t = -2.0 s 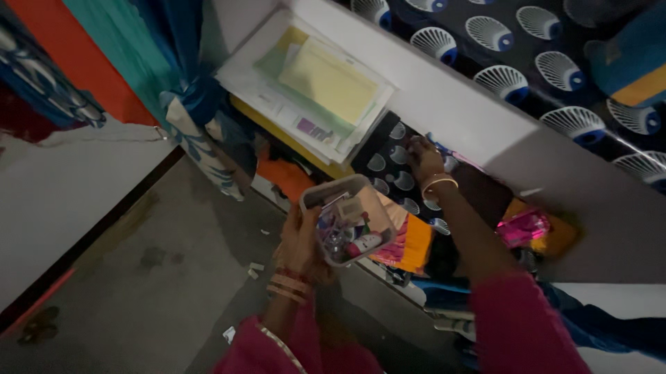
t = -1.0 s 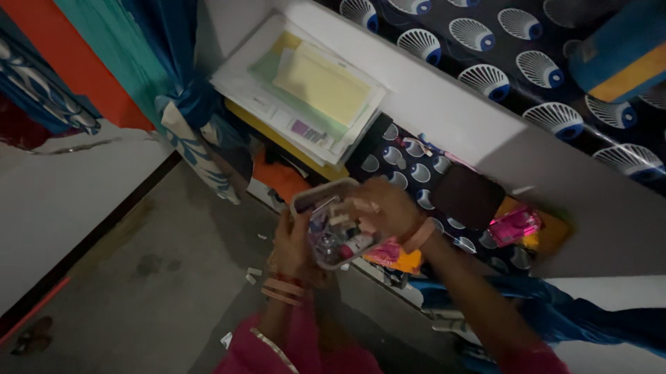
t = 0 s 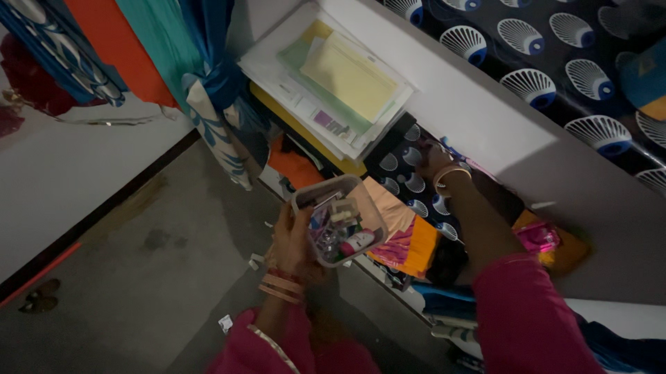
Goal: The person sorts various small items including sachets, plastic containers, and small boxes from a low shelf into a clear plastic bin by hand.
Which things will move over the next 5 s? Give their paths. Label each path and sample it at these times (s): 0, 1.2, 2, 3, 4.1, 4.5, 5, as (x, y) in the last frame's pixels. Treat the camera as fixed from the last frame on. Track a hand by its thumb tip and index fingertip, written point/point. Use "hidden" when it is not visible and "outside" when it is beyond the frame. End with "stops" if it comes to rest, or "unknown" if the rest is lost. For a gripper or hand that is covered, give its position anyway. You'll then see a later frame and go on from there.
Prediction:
clear plastic container: (338, 220) (342, 223) (345, 210) (331, 54) (436, 111) (408, 121) (379, 173)
beige patterned cloth: hidden hidden hidden (307, 177) (369, 207) (363, 214) (342, 244)
left hand: (306, 209)/(303, 196) (307, 211)/(298, 200) (309, 197)/(308, 183) (254, 40)/(275, 43) (375, 72)/(386, 76) (347, 91)/(362, 90) (338, 148)/(346, 140)
right hand: (418, 167)/(424, 147) (398, 184)/(400, 171) (396, 167)/(406, 159) outside outside outside (448, 156)/(441, 147)

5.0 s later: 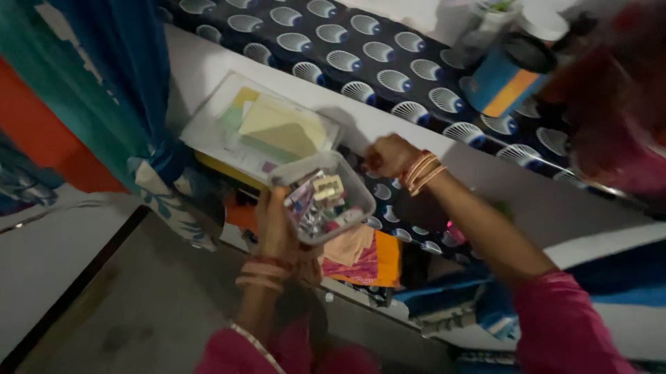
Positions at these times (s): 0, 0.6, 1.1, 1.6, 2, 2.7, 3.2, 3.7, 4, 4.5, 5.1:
clear plastic container: (322, 196) (304, 227) (332, 229) (345, 231) (354, 225) (350, 225) (364, 237) (356, 239) (354, 237) (332, 219) (326, 234)
dark brown container lid: (418, 210) (418, 210) (418, 210) (418, 210) (418, 210) (418, 210) (418, 210) (418, 210) (418, 210) (418, 210) (433, 203)
beige patterned cloth: (307, 267) (291, 292) (310, 299) (314, 305) (328, 302) (325, 298) (329, 303) (324, 306) (322, 304) (314, 294) (315, 303)
white and orange tube: hidden (374, 153) (360, 198) (360, 251) (362, 244) (354, 246) (357, 252) (346, 253) (348, 252) (323, 238) (315, 253)
left hand: (281, 185)/(287, 176) (260, 220)/(264, 213) (295, 211)/(300, 196) (303, 216)/(315, 201) (305, 210)/(320, 196) (315, 204)/(320, 195) (323, 209)/(330, 195) (311, 211)/(321, 191) (306, 210)/(316, 191) (292, 203)/(298, 189) (293, 223)/(295, 209)
right hand: (377, 168)/(371, 162) (372, 171)/(371, 169) (353, 222)/(363, 191) (379, 244)/(387, 245) (388, 240)/(416, 238) (374, 230)/(374, 211) (364, 227)/(349, 211) (340, 230)/(324, 222) (337, 230)/(320, 222) (353, 220)/(342, 206) (427, 215)/(431, 212)

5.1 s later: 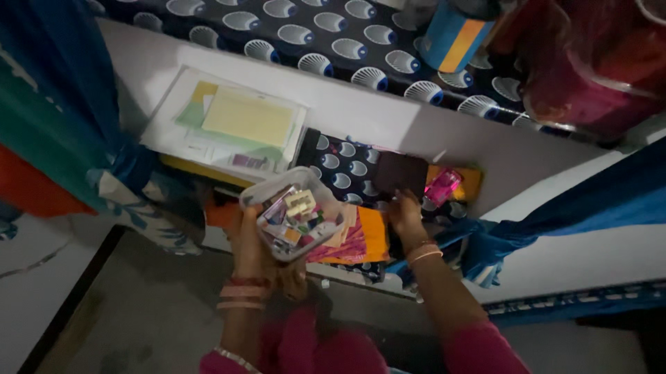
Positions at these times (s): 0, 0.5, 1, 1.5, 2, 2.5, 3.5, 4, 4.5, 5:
clear plastic container: (295, 213) (316, 221) (327, 230) (297, 235) (295, 234) (294, 217) (289, 198) (288, 169) (261, 177) (269, 178)
dark brown container lid: (400, 175) (351, 159) (306, 172) (260, 174) (245, 182) (239, 166) (232, 152) (224, 117) (187, 128) (200, 130)
beige patterned cloth: (292, 280) (304, 282) (321, 288) (287, 294) (280, 297) (287, 281) (288, 269) (297, 242) (277, 250) (281, 254)
white and orange tube: (286, 233) (302, 240) (310, 245) (282, 251) (282, 253) (290, 235) (281, 216) (282, 184) (256, 192) (263, 196)
purple and pink toothbrush: (362, 144) (362, 144) (362, 144) (358, 149) (362, 146) (292, 207) (297, 190) outside outside hidden
left hand: (259, 206)/(260, 194) (275, 209)/(284, 207) (290, 212)/(300, 213) (258, 221)/(255, 212) (252, 227)/(242, 223) (258, 212)/(253, 201) (241, 196)/(246, 191) (235, 175)/(246, 167) (210, 184)/(225, 177) (216, 182)/(227, 178)
right hand: (395, 186)/(399, 183) (378, 190)/(375, 183) (354, 198)/(347, 194) (371, 160)/(372, 151) (371, 158)/(374, 152) (311, 212)/(302, 200) (333, 187)/(329, 174) outside (310, 10)/(304, 1) (346, 9)/outside

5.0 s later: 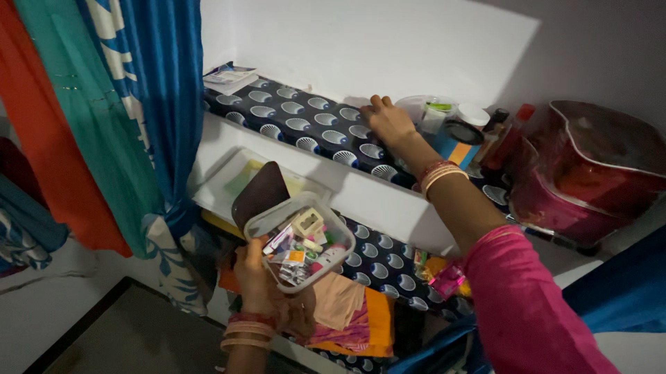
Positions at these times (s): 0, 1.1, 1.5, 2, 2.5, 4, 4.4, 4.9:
clear plastic container: (300, 242) (332, 287) (345, 309) (327, 309) (305, 310) (302, 297) (309, 286) (321, 280)
dark brown container lid: (260, 193) (325, 235) (341, 258) (320, 258) (296, 257) (285, 250) (294, 237) (307, 233)
beige patterned cloth: (297, 314) (304, 351) (313, 366) (302, 365) (289, 368) (285, 366) (287, 350) (299, 346)
white and orange tube: (291, 257) (315, 297) (329, 318) (310, 317) (290, 321) (288, 312) (296, 297) (305, 294)
left hand: (257, 237)/(265, 236) (299, 264)/(305, 267) (317, 288)/(316, 277) (298, 288)/(295, 283) (270, 290)/(267, 284) (266, 284)/(256, 279) (274, 271)/(272, 260) (281, 266)/(271, 252)
right hand: (380, 124)/(369, 112) (341, 233)/(335, 215) (380, 257)/(378, 248) (389, 271)/(391, 268) (335, 247)/(339, 234) (337, 259)/(339, 257) (316, 268)/(312, 260) (336, 231)/(332, 222)

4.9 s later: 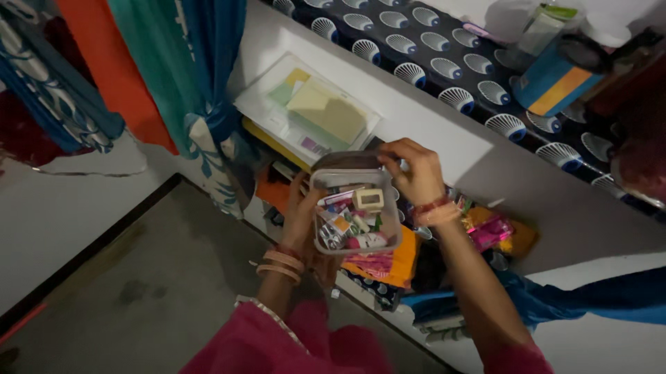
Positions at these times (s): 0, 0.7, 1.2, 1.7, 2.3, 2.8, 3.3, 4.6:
clear plastic container: (355, 211) (365, 209) (384, 216) (386, 219) (387, 222) (386, 222) (386, 220) (434, 206)
dark brown container lid: (349, 161) (368, 196) (387, 202) (389, 208) (389, 213) (388, 213) (388, 209) (440, 197)
beige patterned cloth: (325, 268) (334, 258) (347, 262) (342, 259) (344, 266) (339, 265) (351, 265) (397, 263)
left hand: (316, 190)/(307, 174) (320, 175)/(327, 173) (340, 172)/(356, 177) (358, 183)/(361, 179) (361, 186)/(370, 194) (356, 189)/(359, 184) (351, 187)/(357, 179) (377, 146)/(391, 142)
right hand: (381, 163)/(378, 152) (388, 242)/(392, 224) (389, 252)/(401, 208) (385, 258)/(396, 217) (427, 240)/(432, 206) (432, 238)/(426, 210) (423, 228)/(415, 209) (518, 211)/(482, 199)

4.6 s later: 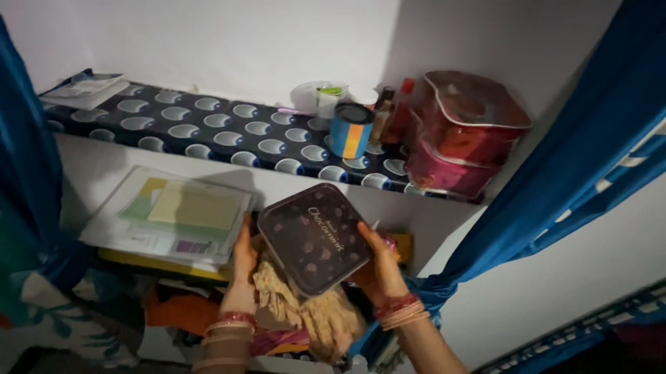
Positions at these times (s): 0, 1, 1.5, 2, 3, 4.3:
clear plastic container: (315, 247) (491, 67) (474, 66) hidden hidden hidden
dark brown container lid: (315, 238) (492, 53) (477, 52) hidden hidden hidden
beige patterned cloth: (309, 312) (422, 203) (413, 197) (371, 235) (403, 288) (413, 289)
left hand: (248, 218)/(264, 210) (471, 74)/(452, 76) (452, 69)/(444, 80) (348, 170)/(378, 181) (380, 250)/(377, 245) (386, 244)/(384, 235)
right hand: (364, 224)/(342, 226) (562, 37)/(535, 67) (524, 46)/(564, 39) (358, 254)/(379, 218) (364, 285)/(377, 273) (355, 299)/(366, 292)

